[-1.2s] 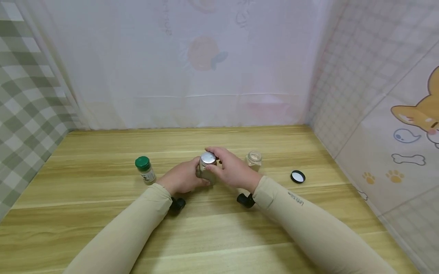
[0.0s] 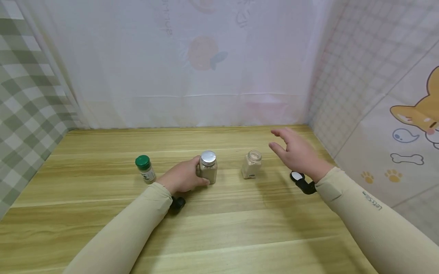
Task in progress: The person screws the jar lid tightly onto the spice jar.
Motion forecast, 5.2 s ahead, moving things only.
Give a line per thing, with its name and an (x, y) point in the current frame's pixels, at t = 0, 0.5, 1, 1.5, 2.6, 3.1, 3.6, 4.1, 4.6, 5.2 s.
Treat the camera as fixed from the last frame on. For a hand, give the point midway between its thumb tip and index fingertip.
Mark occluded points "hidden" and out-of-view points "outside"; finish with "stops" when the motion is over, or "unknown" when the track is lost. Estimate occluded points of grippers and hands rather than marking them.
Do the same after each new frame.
left hand: (213, 173) (212, 174) (212, 175) (212, 167) (267, 160) (262, 162) (258, 163) (257, 165) stops
right hand: (275, 139) (300, 175) (303, 180) stops

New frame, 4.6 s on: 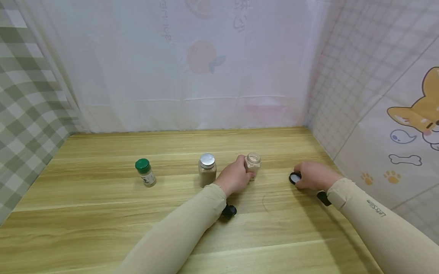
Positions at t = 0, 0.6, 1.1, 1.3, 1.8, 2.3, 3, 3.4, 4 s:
black jar lid with white liner: (296, 178) (294, 178) (282, 165) (276, 161) (268, 158) stops
right hand: (305, 184) (304, 183) (289, 169) (283, 166) (274, 163) (273, 163) (273, 162) (271, 160) (271, 158)

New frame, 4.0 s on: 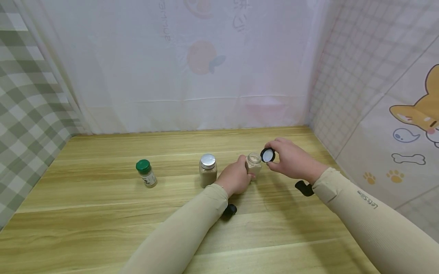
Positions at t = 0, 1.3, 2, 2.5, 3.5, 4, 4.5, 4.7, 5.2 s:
black jar lid with white liner: (268, 155) (260, 155) (257, 156) stops
right hand: (272, 158) (263, 158) (260, 161) stops

